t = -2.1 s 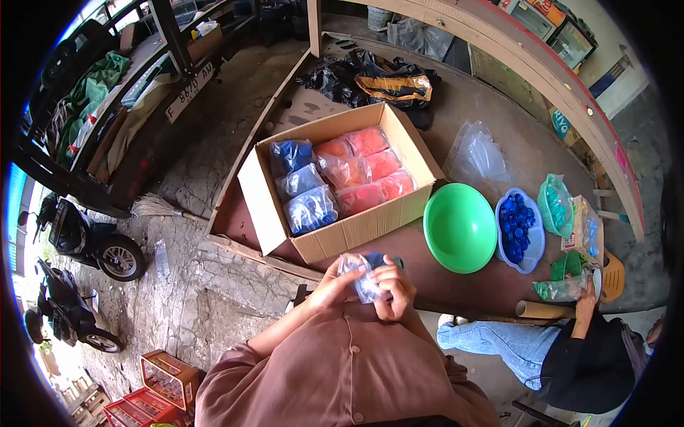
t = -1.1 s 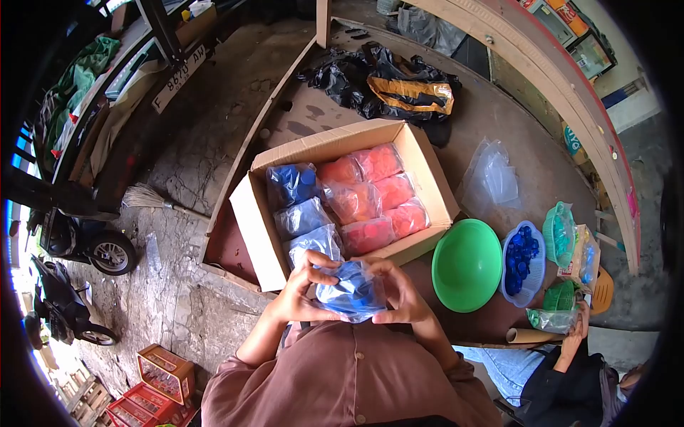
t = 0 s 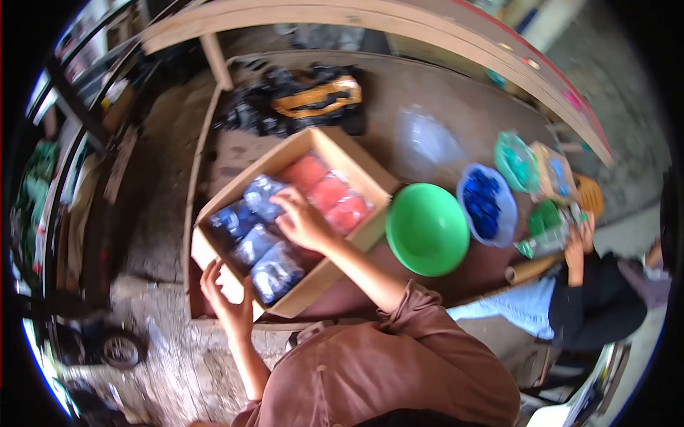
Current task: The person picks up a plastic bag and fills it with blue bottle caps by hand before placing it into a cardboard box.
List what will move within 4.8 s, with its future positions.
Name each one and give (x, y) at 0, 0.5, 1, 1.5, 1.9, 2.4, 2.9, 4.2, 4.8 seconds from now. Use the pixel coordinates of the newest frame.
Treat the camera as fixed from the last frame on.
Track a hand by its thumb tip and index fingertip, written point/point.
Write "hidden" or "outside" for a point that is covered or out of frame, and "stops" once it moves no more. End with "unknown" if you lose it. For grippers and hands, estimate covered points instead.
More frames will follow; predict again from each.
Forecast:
clear plastic bag: (431, 137) (431, 137) (431, 137) (429, 140) (450, 127) (438, 243) (434, 242) (462, 273) (461, 277)
left hand: (247, 280)/(219, 263) (373, 300)/(358, 282) (441, 294)/(432, 277) (436, 262)/(430, 245) (436, 267)/(428, 247) (426, 274)/(424, 263) (430, 267)/(437, 263) (450, 259)/(463, 255) (455, 266)/(472, 261)
right hand: (281, 217)/(275, 199) (453, 243)/(454, 233) (470, 163)/(472, 156) (442, 140)/(448, 142) (443, 139)/(442, 138) (445, 292)/(445, 280) (453, 253)/(454, 242) (466, 256)/(454, 256) (465, 250)/(468, 261)

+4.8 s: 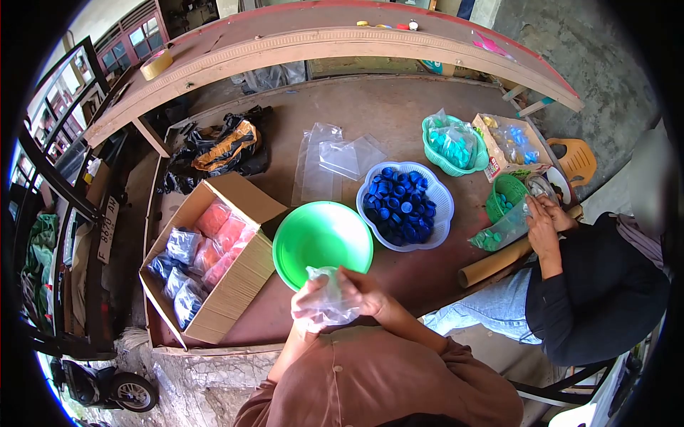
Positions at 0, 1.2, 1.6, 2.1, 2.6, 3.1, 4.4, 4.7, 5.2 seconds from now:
clear plastic bag: (327, 298) (345, 283) (345, 284) (350, 280) (338, 259) (334, 269) (360, 297) (355, 284) (360, 285)
left hand: (302, 286)/(321, 279) (335, 303)/(326, 276) (335, 295)/(319, 268) (333, 296)/(331, 279) (328, 281)/(322, 270) (326, 283)/(317, 263) (355, 325)/(356, 260) (356, 304)/(348, 253) (353, 301)/(359, 265)
right hand: (343, 266)/(341, 278) (360, 250)/(360, 268) (357, 256)/(346, 268) (355, 251)/(354, 234) (340, 281)/(351, 262) (347, 284)/(335, 275) (372, 275)/(357, 262) (365, 272)/(368, 260) (357, 300)/(355, 282)

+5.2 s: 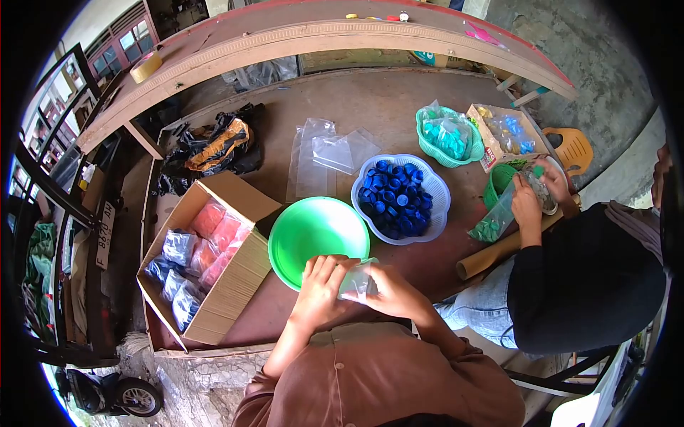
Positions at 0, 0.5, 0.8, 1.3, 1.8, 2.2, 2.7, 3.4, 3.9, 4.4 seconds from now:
clear plastic bag: (357, 281) (354, 296) (358, 302) (364, 283) (332, 260) (329, 258) (343, 255) stops
blue bottle cap: hidden hidden hidden hidden hidden (404, 202) (366, 241) (325, 262) stops
blue bottle cap: hidden hidden hidden hidden hidden hidden hidden hidden (408, 201) (363, 232)
left hand: (351, 297)/(355, 261) (363, 321)/(365, 261) (361, 328)/(373, 272) (358, 308)/(366, 256) (343, 276)/(311, 234) (340, 274)/(317, 239) (352, 273)/(327, 229) (344, 275)/(317, 234) stops
right hand: (354, 296)/(352, 278) (354, 307)/(346, 298) (361, 312)/(355, 308) (367, 284)/(363, 277) (401, 231)/(406, 222) (403, 210)/(404, 192) (374, 249)/(365, 228) (408, 208)/(406, 199) (418, 202)/(414, 205) (373, 233)/(365, 235)

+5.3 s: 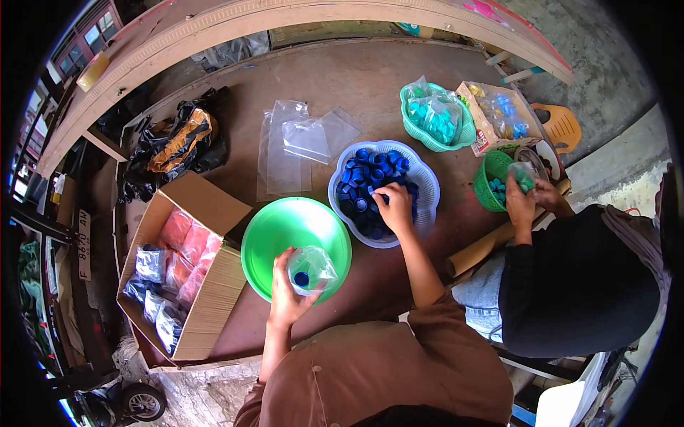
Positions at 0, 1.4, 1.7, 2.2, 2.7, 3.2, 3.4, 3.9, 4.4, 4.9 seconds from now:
right hand: (373, 197)/(374, 191) (397, 190)/(399, 184) (402, 191)/(399, 190) (319, 289)/(318, 283) (394, 199)/(392, 196) (399, 173)/(406, 171) (407, 183)/(403, 187) (312, 287)/(311, 276) (391, 167)/(401, 161) (391, 169)/(405, 160)

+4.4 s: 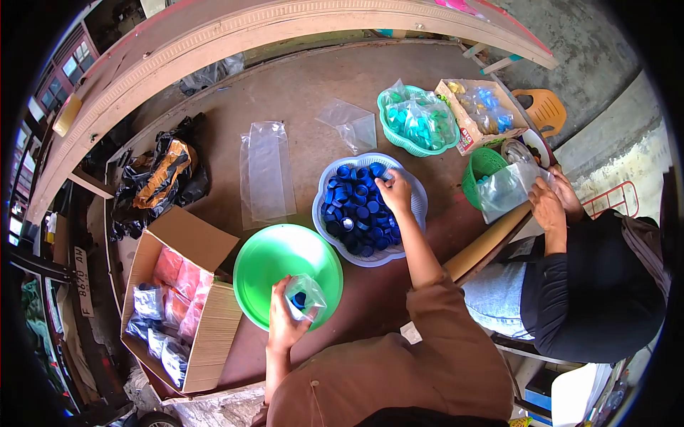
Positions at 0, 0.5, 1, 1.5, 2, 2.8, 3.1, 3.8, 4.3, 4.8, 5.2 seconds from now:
blue bottle cap: (378, 170) (377, 177) (302, 297) hidden hidden hidden hidden hidden hidden hidden hidden
blue bottle cap: hidden hidden hidden (346, 171) (347, 191) hidden hidden hidden hidden hidden hidden
right hand: (374, 180)/(385, 172) (374, 184)/(387, 173) (314, 302)/(309, 288) (353, 177)/(349, 169) (354, 196)/(347, 199) (381, 167)/(384, 176) (387, 170)/(390, 179) (362, 178)/(365, 173) (353, 228)/(351, 225) (343, 206)/(344, 204) (361, 168)/(362, 173)

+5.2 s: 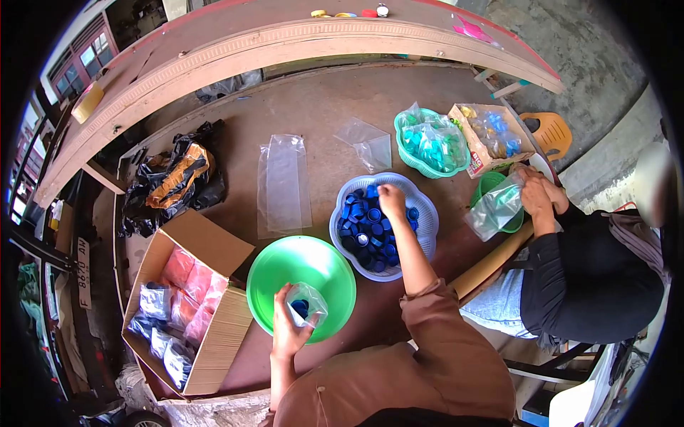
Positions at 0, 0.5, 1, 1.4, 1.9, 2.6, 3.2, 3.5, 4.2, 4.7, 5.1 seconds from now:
clear plastic bag: (306, 304) (308, 306) (308, 307) (313, 309) (313, 314) (319, 327) (316, 319) (314, 319) (318, 323) stops
blue bottle cap: hidden hidden hidden hidden hidden hidden hidden hidden hidden (384, 248) (333, 304)
left hand: (317, 316)/(287, 285) (319, 317)/(291, 287) (319, 319)/(290, 288) (323, 320)/(295, 288) (323, 323)/(294, 291) (331, 336)/(307, 306) (325, 329)/(296, 299) (323, 329)/(293, 297) (327, 332)/(298, 300) stops
right hand: (376, 187)/(377, 191) (405, 208)/(400, 208) (392, 251)/(400, 244) (389, 266)/(398, 257) (396, 263)/(403, 248) (327, 338)/(329, 333) (382, 260)/(380, 254) (379, 249)/(376, 250) (376, 264)/(372, 258) (391, 247)/(386, 246) (347, 306)/(342, 299)

